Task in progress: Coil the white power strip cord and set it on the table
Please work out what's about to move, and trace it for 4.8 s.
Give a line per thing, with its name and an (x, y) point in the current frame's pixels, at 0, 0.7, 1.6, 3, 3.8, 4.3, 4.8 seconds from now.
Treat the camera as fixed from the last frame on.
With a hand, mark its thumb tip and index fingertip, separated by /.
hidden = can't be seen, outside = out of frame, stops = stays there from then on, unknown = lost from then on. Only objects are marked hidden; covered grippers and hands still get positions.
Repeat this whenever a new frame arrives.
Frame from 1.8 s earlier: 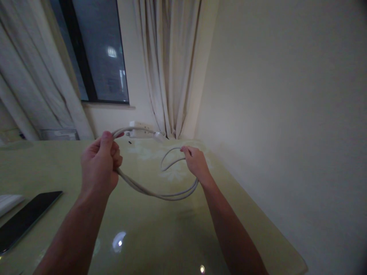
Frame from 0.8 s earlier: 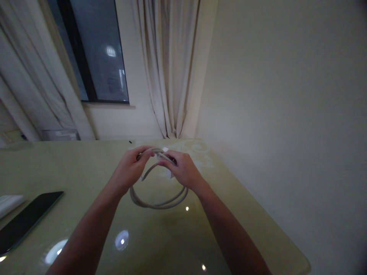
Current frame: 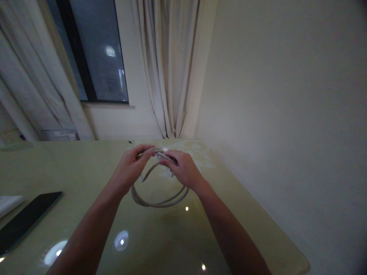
white power strip with cord: (160, 176) (162, 176) (158, 177) (155, 180) (163, 173) (166, 172) (168, 175)
left hand: (156, 150)/(157, 148) (167, 166)/(163, 152) (154, 162)/(155, 160) (155, 168)/(160, 167) (152, 151)/(171, 148) (153, 156)/(168, 148) (155, 161)/(166, 146)
right hand: (157, 159)/(159, 160) (159, 161)/(162, 163) (155, 168)/(163, 166) (168, 160)/(164, 159) (162, 160)/(155, 159) (163, 156)/(161, 159) (164, 154)/(164, 159)

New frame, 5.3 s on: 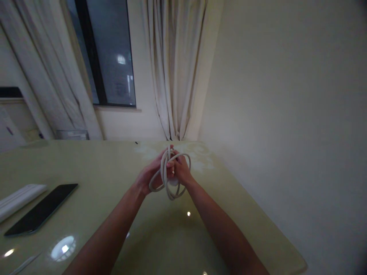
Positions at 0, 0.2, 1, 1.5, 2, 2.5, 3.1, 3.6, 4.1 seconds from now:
white power strip with cord: (171, 173) (174, 176) (173, 184) (172, 176) (163, 160) (153, 163) (150, 160) (160, 163) (155, 161)
left hand: (167, 160)/(172, 148) (163, 168)/(167, 154) (138, 181)/(143, 181) (114, 182)/(120, 182) (145, 166)/(145, 172) (140, 152)/(142, 152) (138, 150)/(135, 153) (153, 152)/(154, 150) (148, 145)/(150, 143)
right hand: (168, 157)/(167, 159) (167, 159)/(165, 161) (169, 184)/(171, 183) (187, 177)/(192, 179) (174, 155)/(175, 158) (159, 165)/(159, 167) (157, 170)/(160, 172) (157, 166)/(159, 156) (163, 164)/(160, 157)

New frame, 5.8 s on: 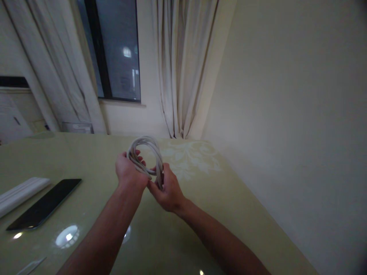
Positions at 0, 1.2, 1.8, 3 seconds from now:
white power strip with cord: (147, 159) (178, 179) (173, 180) (179, 182)

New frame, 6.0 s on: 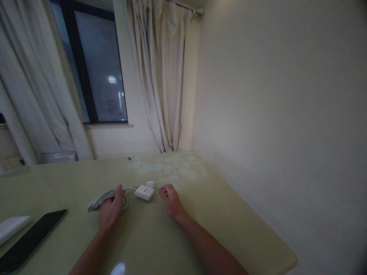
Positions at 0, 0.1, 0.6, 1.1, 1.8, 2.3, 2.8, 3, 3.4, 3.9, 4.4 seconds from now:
white power strip with cord: (126, 196) (133, 195) (144, 204) (152, 216) (155, 209) (150, 213) (156, 206) (155, 209) (155, 209) (150, 208) (150, 212)
left hand: (122, 188)/(119, 196) (117, 188)/(119, 194) (130, 190)/(127, 200) (149, 192)/(151, 195) (154, 193)/(150, 188) (147, 190)/(148, 187) (149, 196)/(154, 186) (152, 202)/(157, 193) (157, 200)/(154, 199) (116, 186)/(120, 193) (142, 191)/(135, 199)
right hand: (159, 191)/(158, 192) (167, 181)/(162, 186) (155, 195)/(156, 205) (157, 187)/(157, 193) (163, 185)/(164, 189) (160, 188)/(160, 192) (166, 184)/(168, 190) (162, 188)/(164, 193) (164, 187)/(165, 193) (164, 185)/(162, 188) (165, 186)/(160, 184)

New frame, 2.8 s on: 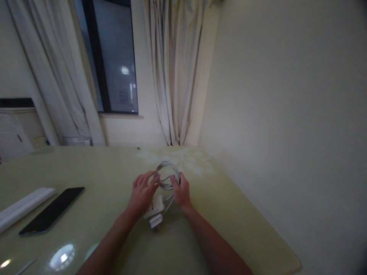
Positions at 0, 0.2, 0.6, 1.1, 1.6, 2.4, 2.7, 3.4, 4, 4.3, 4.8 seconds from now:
white power strip with cord: (162, 194) (161, 196) (161, 196) (157, 194) (157, 198) (164, 194) (165, 196) (161, 199) (156, 178) (158, 177) (161, 173)
left hand: (156, 184)/(161, 176) (159, 190)/(163, 182) (163, 188)/(161, 187) (127, 171)/(130, 178) (149, 179)/(144, 185) (149, 178)/(140, 170) (146, 173)/(136, 171) unknown
right hand: (173, 175)/(174, 181) (168, 178)/(171, 183) (170, 177)/(171, 183) (170, 175)/(168, 178) (172, 177)/(167, 174) (181, 172)/(180, 176) (179, 172)/(178, 178) (176, 171)/(170, 171) (172, 148)/(167, 151) (173, 145)/(167, 148) (176, 147)/(173, 152)

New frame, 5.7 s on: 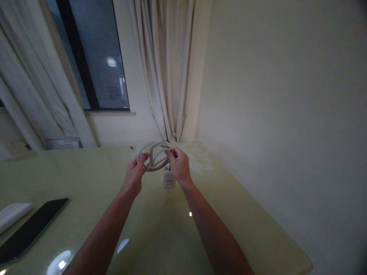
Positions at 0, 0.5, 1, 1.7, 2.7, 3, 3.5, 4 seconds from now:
white power strip with cord: (159, 162) (158, 165) (163, 170) (160, 168) (157, 171) (173, 159) (167, 162) (146, 157)
left hand: (145, 151)/(149, 156) (147, 150)/(148, 158) (150, 153)/(152, 155) (159, 161)/(159, 159) (151, 159)/(148, 159) (148, 160)/(145, 162) (173, 169)/(165, 171) (143, 149)/(141, 153)
right hand: (166, 150)/(166, 154) (163, 151)/(164, 154) (172, 141)/(171, 154) (165, 146)/(165, 146) (164, 152)/(172, 160) (220, 123)/(217, 145) (210, 138)/(202, 158) (170, 149)/(170, 162)

